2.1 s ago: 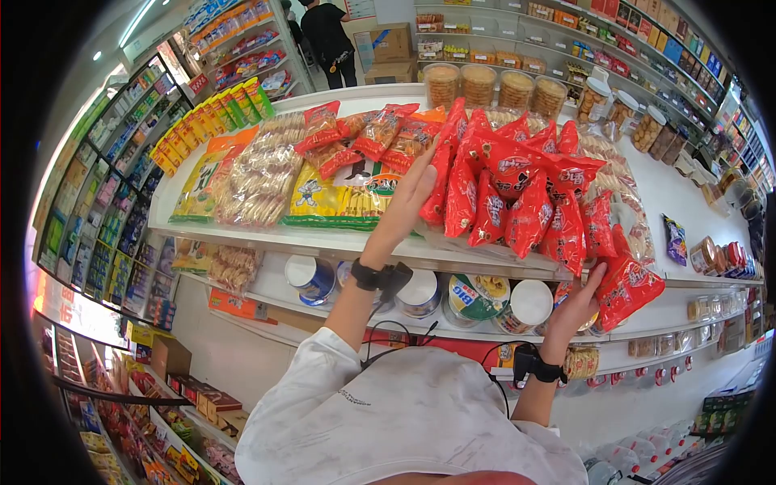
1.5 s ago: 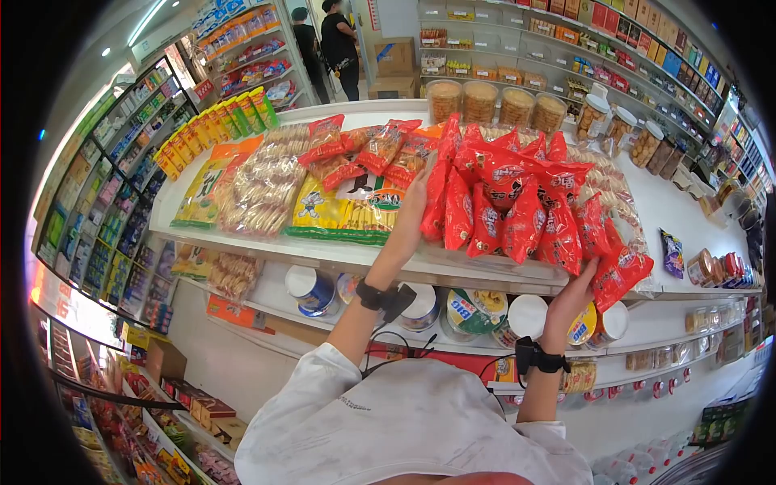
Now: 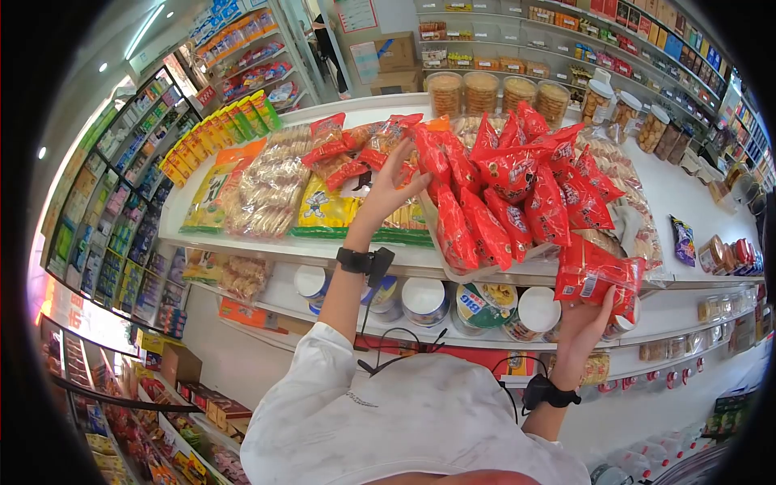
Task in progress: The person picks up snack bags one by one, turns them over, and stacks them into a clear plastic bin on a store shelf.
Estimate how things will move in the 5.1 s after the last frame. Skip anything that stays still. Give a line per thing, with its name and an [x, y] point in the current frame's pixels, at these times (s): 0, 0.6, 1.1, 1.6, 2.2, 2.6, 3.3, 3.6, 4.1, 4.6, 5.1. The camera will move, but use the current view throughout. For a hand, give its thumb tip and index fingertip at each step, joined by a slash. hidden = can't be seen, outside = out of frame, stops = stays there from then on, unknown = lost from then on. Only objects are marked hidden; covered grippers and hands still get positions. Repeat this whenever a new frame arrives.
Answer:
red snack bag: [598, 276] [597, 291] [612, 283] [581, 338] [524, 242] [522, 242] [522, 236] [501, 221] [491, 231] [491, 232] [480, 237]
clear plastic bin of red snack bags: [509, 200] [509, 212] [525, 209] [522, 207] [515, 188] [513, 189] [513, 185] [522, 177] [534, 197] [527, 192] [521, 195]
left hand: [427, 174]/[414, 146] [437, 187]/[432, 191] [472, 232]/[455, 222] [487, 229]/[479, 202] [465, 240]/[468, 188] [472, 237]/[473, 175] [471, 236]/[472, 174] [469, 238]/[470, 189] [468, 281]/[448, 209] [462, 272]/[450, 227] [452, 269]/[439, 225]
right hand: [616, 290]/[603, 268] [619, 313]/[605, 280] [627, 304]/[609, 273] [598, 346]/[613, 296] [516, 267]/[526, 244] [515, 278]/[526, 250] [501, 272]/[530, 236] [492, 263]/[516, 230] [501, 277]/[527, 254] [497, 275]/[530, 249] [500, 281]/[521, 243]

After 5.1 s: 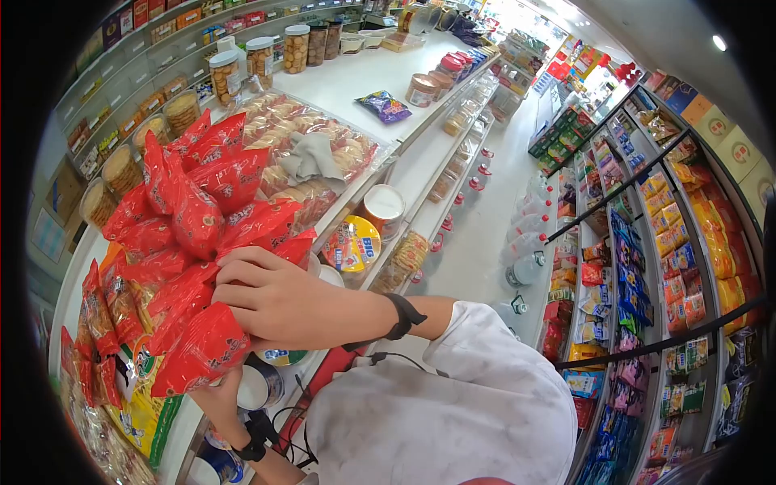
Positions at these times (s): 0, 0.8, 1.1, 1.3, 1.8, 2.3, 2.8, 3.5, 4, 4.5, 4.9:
red snack bag: [204, 352] [192, 355] [192, 355] [195, 352] [205, 346] [216, 342] [214, 342] [215, 339] stops
left hand: [233, 359]/[187, 344] [217, 363]/[185, 360] [221, 365]/[190, 359] [219, 364]/[190, 359] [220, 365]/[194, 360] [224, 361]/[208, 362] [226, 362]/[206, 358] [221, 363]/[201, 357] [222, 365]/[206, 360] [228, 366]/[210, 364] [229, 370]/[213, 364]
right hand: [258, 354]/[231, 314] [281, 368]/[268, 338] [276, 339]/[260, 314] [274, 335]/[256, 308] [278, 340]/[276, 322] [272, 343]/[273, 320] [278, 344]/[278, 320] stops

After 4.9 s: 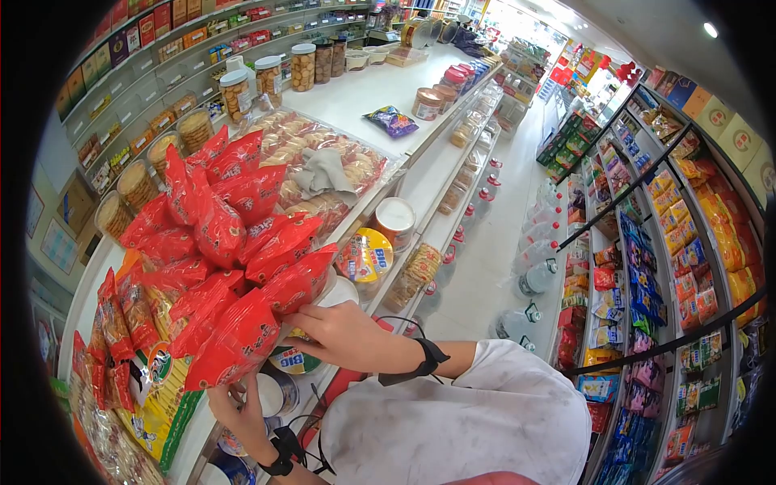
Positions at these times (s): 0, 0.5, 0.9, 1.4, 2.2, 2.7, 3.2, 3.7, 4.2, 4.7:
red snack bag: [235, 341] [236, 341] [237, 342] [239, 342] [255, 344] [245, 338] [253, 346] [255, 328] [242, 324] [252, 332]

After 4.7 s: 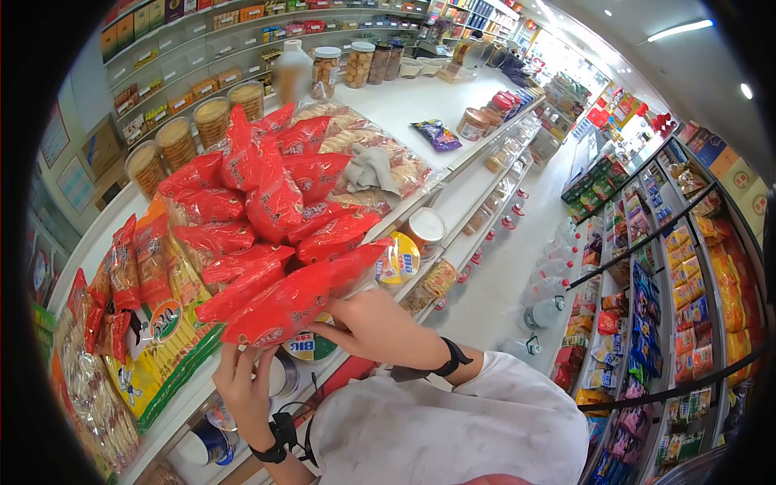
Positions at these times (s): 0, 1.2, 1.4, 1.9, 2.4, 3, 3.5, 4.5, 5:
red snack bag: [279, 308] [253, 298] [253, 298] [249, 308] [255, 306] [255, 307] [259, 321] [259, 325] [254, 309]
left hand: [268, 352]/[254, 346] [263, 348]/[251, 338] [261, 349]/[252, 338] [265, 350]/[251, 337] [258, 347]/[235, 327] [245, 347]/[233, 332] [230, 331]/[202, 308] [228, 334]/[207, 313] [245, 352]/[226, 339]
right hand: [313, 329]/[325, 315] [315, 348]/[319, 229] [308, 345]/[299, 240] [287, 355]/[281, 259] [289, 345]/[293, 253] [303, 346]/[291, 272] [306, 355]/[295, 289] [304, 345]/[294, 282] [293, 337]/[296, 275]

